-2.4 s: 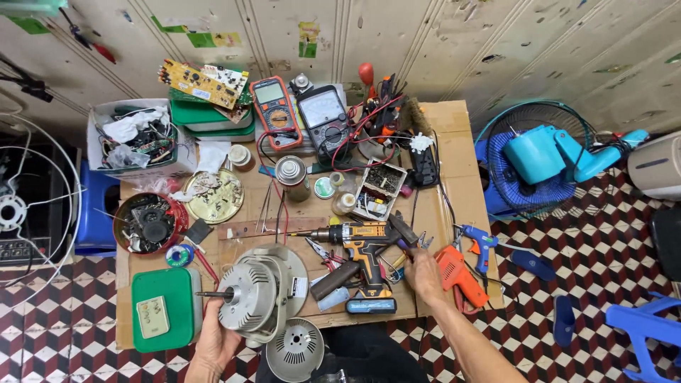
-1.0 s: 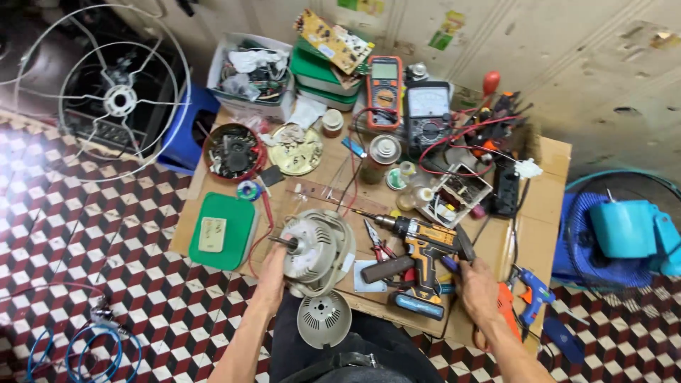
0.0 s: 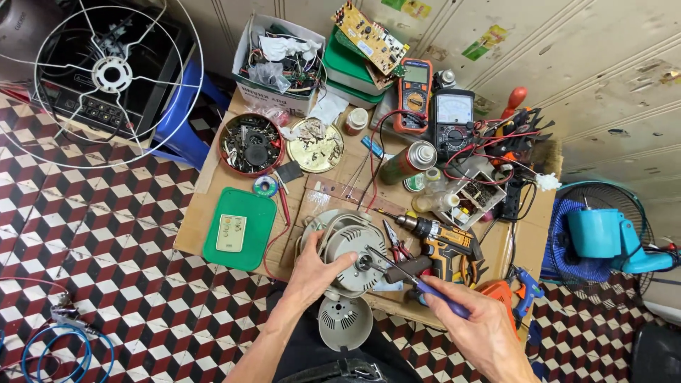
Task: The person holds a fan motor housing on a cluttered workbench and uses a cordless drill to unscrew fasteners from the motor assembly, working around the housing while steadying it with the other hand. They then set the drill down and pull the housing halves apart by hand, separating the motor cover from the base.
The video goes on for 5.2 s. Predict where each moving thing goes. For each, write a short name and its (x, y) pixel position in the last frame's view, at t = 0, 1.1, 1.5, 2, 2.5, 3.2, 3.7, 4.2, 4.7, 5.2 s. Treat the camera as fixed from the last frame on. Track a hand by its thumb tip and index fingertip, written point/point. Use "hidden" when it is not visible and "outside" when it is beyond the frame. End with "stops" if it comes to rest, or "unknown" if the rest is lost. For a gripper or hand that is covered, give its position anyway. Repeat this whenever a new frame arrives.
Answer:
purple-handled screwdriver: (424, 286) (409, 258) (408, 260) (408, 302) (404, 306) (401, 302) (406, 309) (405, 306) (404, 305) (401, 298)
right hand: (428, 300)/(426, 279) (423, 280)/(407, 254) (415, 272)/(407, 251) (414, 316)/(410, 289) (405, 318)/(405, 297) (418, 330)/(395, 290) (413, 335)/(421, 305) (412, 327)/(427, 303) (410, 323)/(425, 312) (411, 320)/(418, 305)

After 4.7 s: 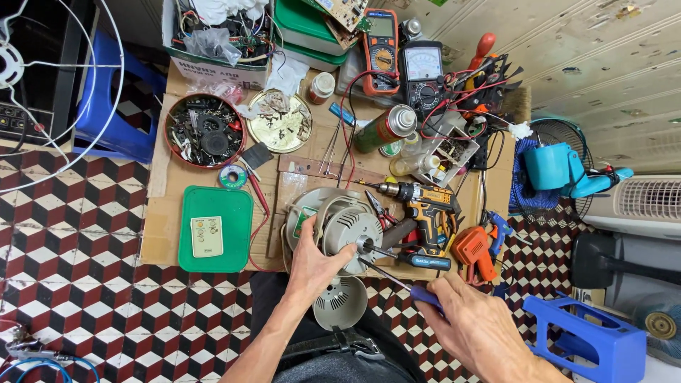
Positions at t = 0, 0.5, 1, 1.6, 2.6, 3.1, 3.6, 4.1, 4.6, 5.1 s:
grey vented dome motor cover: (339, 303) (339, 303) (339, 303) (339, 303) (339, 303) (339, 303) (339, 303) (339, 303) (339, 303) (361, 304)
purple-handled screwdriver: (413, 289) (412, 285) (411, 288) (406, 282) (410, 288) (407, 287) (408, 285) (416, 299) (473, 233) (470, 231)
left hand: (354, 249)/(319, 216) (354, 248)/(320, 215) (355, 248)/(321, 215) (353, 246)/(320, 215) (357, 248)/(324, 215) (356, 246)/(325, 216) (356, 244)/(326, 215) (348, 244)/(317, 212) (307, 231)/(302, 218) (292, 240)/(294, 229)
right hand: (423, 307)/(435, 292) (425, 306)/(431, 291) (434, 310)/(423, 280) (417, 308)/(409, 277) (409, 292)/(411, 288) (411, 304)/(412, 285) (403, 294)/(402, 279) (417, 310)/(418, 294) (465, 236)/(466, 231) (376, 289)/(378, 276)

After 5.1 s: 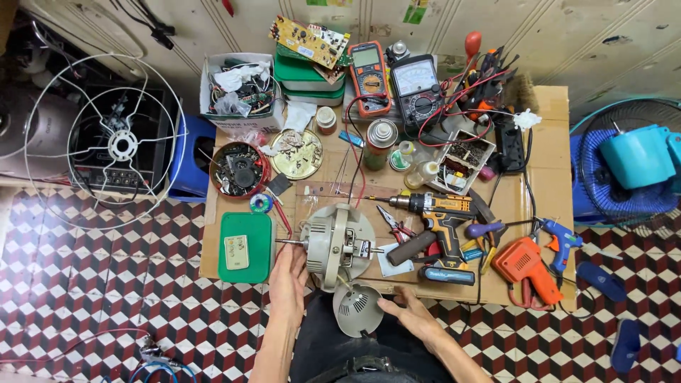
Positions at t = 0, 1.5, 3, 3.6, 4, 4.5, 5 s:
grey vented dome motor cover: (359, 311) (357, 310) (369, 281) (373, 280) (373, 270) (363, 257) (347, 259)
left hand: (287, 249)/(298, 241) (298, 239)/(306, 240) (295, 237)/(307, 240) (296, 242)/(304, 242) (296, 235)/(305, 235) stops
right hand: (384, 299)/(398, 289) (388, 288)/(387, 286) (404, 282)/(392, 270) (410, 274)/(395, 266) (406, 259)/(393, 254) (404, 253)/(389, 260) (350, 285)/(385, 243)

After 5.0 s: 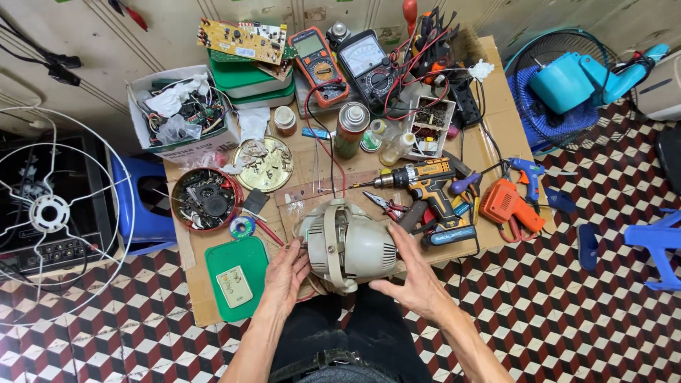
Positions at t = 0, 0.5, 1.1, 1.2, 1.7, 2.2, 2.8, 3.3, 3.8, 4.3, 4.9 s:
grey fan motor with bracket and base: (331, 245) (332, 246) (331, 244) (329, 243) (321, 241) (317, 240) (318, 241) (323, 242) (328, 242) (328, 234) (324, 235)
grey vented dome motor cover: (370, 251) (390, 247) (371, 247) (371, 248) (369, 238) (365, 233) (363, 239) (363, 241) (361, 240) (364, 236) (362, 234)
left hand: (295, 244)/(303, 240) (296, 244)/(304, 240) (296, 239)/(303, 235) (295, 239)/(303, 235) (293, 244)/(301, 238) (292, 247)/(297, 243) (289, 245)/(296, 240) (290, 241)/(298, 240) (287, 237)/(298, 231) (311, 235)/(320, 231) (309, 237)/(318, 232)
right hand: (377, 275)/(393, 223) (393, 271)/(406, 220) (376, 249)/(390, 217) (372, 260)/(392, 219) (366, 252)/(394, 217) (363, 245)/(396, 216) (360, 250)/(392, 220) (366, 242)/(388, 223) (368, 241)/(381, 222) (376, 231)/(382, 219) (371, 236)/(373, 215)

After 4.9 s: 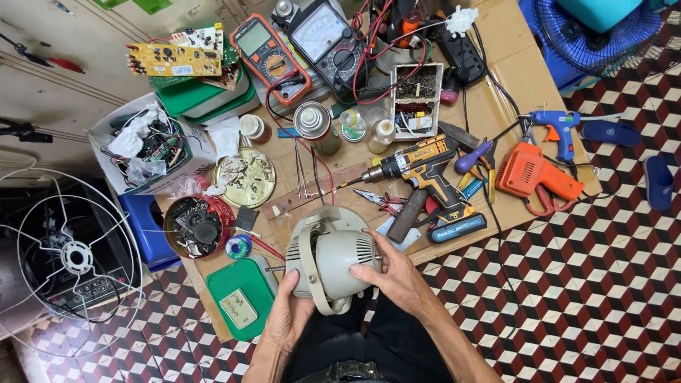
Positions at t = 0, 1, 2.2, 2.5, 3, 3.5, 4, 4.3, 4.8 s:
grey vented dome motor cover: (348, 263) (345, 265) (343, 271) (345, 272) (349, 272) (351, 274) (346, 270) (341, 267) (325, 270)
left hand: (295, 271)/(310, 255) (295, 269)/(316, 255) (295, 269)/(317, 254) (295, 267)/(318, 253) (296, 268)/(318, 252) (294, 268)/(319, 253) (292, 266)/(318, 252) (288, 262)/(315, 250) (278, 256)/(313, 243)
right hand: (353, 270)/(363, 233) (345, 289)/(371, 234) (357, 308)/(357, 241) (359, 313)/(354, 242) (362, 313)/(375, 238) (350, 313)/(382, 239) (352, 309)/(375, 235) (342, 306)/(365, 234) (329, 308)/(350, 237)

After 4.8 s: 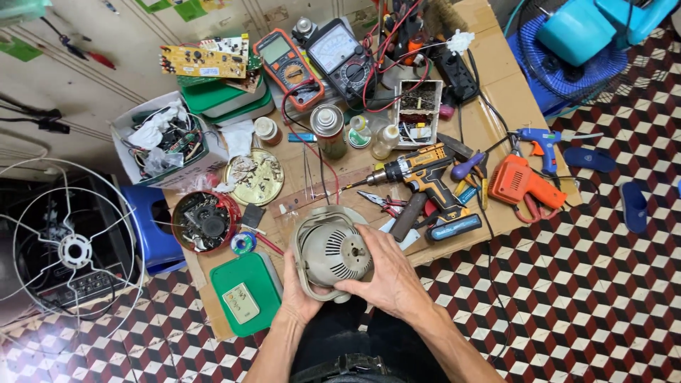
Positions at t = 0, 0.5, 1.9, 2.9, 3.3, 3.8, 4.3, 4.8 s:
grey fan motor with bracket and base: (322, 253) (328, 256) (304, 263) (315, 267) (317, 267) (314, 265) (308, 265) (308, 266)
grey vented dome motor cover: (336, 254) (340, 258) (288, 270) (320, 273) (322, 272) (305, 269) (290, 273) (287, 277)
left hand: (289, 245)/(321, 237) (295, 245)/(324, 239) (257, 251)/(294, 246) (282, 252)/(314, 249) (285, 251)/(317, 250) (272, 253)/(307, 247) (267, 254)/(302, 247) (265, 255)/(303, 247)
right hand: (339, 290)/(361, 225) (345, 295)/(359, 227) (365, 234)/(355, 215) (327, 312)/(330, 241) (327, 315)/(335, 242) (299, 314)/(314, 238) (286, 315)/(299, 240) (282, 320)/(296, 247)

